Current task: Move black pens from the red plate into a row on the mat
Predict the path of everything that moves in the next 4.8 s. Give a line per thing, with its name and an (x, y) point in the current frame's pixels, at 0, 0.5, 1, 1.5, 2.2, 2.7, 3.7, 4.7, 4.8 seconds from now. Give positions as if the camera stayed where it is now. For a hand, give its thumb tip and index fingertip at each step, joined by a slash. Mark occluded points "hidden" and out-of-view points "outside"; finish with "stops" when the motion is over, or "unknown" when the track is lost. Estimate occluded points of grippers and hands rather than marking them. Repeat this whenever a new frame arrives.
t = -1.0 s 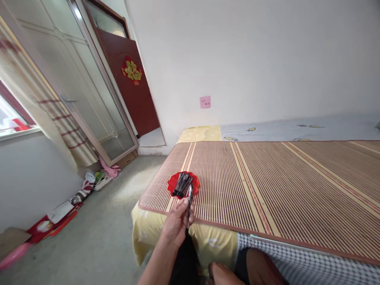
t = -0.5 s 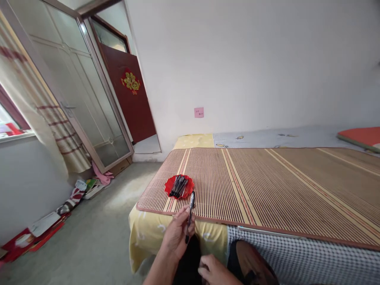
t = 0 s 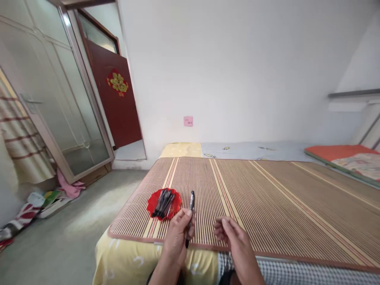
black pen: (190, 221) (205, 190) (203, 198) (189, 197) (198, 199) (201, 201) (201, 209) (196, 206) (195, 206)
clear and black pen cap: (192, 199) (207, 179) (223, 180) (214, 185) (202, 193) hidden hidden (205, 196) (204, 197)
left hand: (193, 209)/(190, 218) (207, 185)/(207, 191) (206, 193)/(207, 198) (191, 190)/(188, 192) (203, 197)/(199, 200) (205, 197)/(202, 203) (203, 197)/(204, 207) (199, 195)/(200, 203) (199, 195)/(199, 203)
right hand: (222, 217)/(215, 219) (206, 179)/(204, 184) (223, 178)/(222, 181) (213, 183)/(213, 187) (200, 188)/(202, 194) (203, 191)/(202, 194) stops

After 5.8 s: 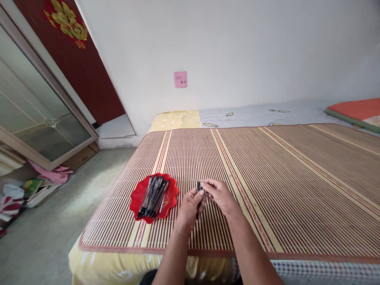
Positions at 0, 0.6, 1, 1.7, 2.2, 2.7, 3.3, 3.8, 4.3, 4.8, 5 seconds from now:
black pen: (198, 201) (201, 201) (187, 199) (180, 200) (177, 198) stops
clear and black pen cap: hidden hidden hidden hidden (188, 185) (185, 187) (184, 201) (185, 201) (187, 198) (190, 181) (183, 171)
left hand: (206, 189)/(205, 195) (178, 178)/(187, 182) (166, 177)/(176, 180) (173, 198)/(177, 194) (180, 198)/(176, 190) (176, 201)/(176, 187) (173, 199)/(175, 188) (173, 201)/(176, 191) (169, 193)/(172, 186) (172, 195)/(174, 190) (171, 197)/(174, 194)
right hand: (201, 183)/(199, 186) (203, 181)/(204, 184) (184, 179)/(189, 184) (177, 184)/(179, 188) (187, 185)/(184, 186) (186, 190)/(180, 188) (182, 204)/(179, 209) (183, 203)/(178, 208) (185, 197)/(179, 198) (188, 177)/(185, 174) (181, 168)/(182, 166)

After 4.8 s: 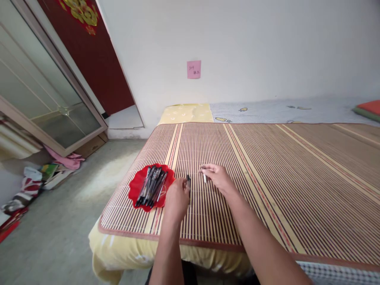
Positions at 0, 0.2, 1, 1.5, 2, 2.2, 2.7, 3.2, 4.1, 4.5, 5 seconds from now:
clear and black pen cap: (204, 174) (196, 164) (191, 168) (190, 170) stops
right hand: (201, 171)/(199, 168) (193, 161)/(195, 159) (190, 163)/(189, 164) (193, 169)/(188, 168) (192, 168)/(187, 167) (192, 168)/(186, 166) (192, 169)/(185, 168) (199, 175)/(193, 171) (196, 192)/(190, 188) stops

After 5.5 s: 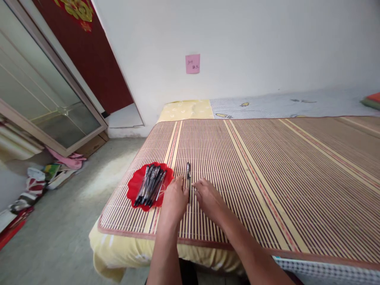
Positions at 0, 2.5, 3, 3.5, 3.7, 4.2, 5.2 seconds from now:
black pen: hidden hidden hidden (174, 208) (202, 265) outside outside
clear and black pen cap: hidden hidden hidden (178, 190) (206, 238) (217, 269) (225, 195)
left hand: (184, 187)/(186, 181) (120, 244)/(126, 246) (149, 188)/(150, 184) (176, 214)/(172, 219) (208, 279)/(200, 264) outside (210, 278)/(214, 272)

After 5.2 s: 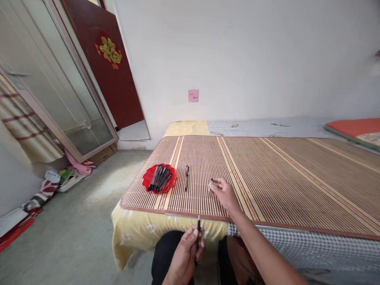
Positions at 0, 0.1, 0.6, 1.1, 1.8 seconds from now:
clear and black pen cap: (212, 184) (204, 176) (193, 169) stops
right hand: (209, 184)/(211, 182) (202, 176)/(205, 176) (193, 171)/(193, 171) (199, 171)/(197, 169) (194, 173)/(193, 168)

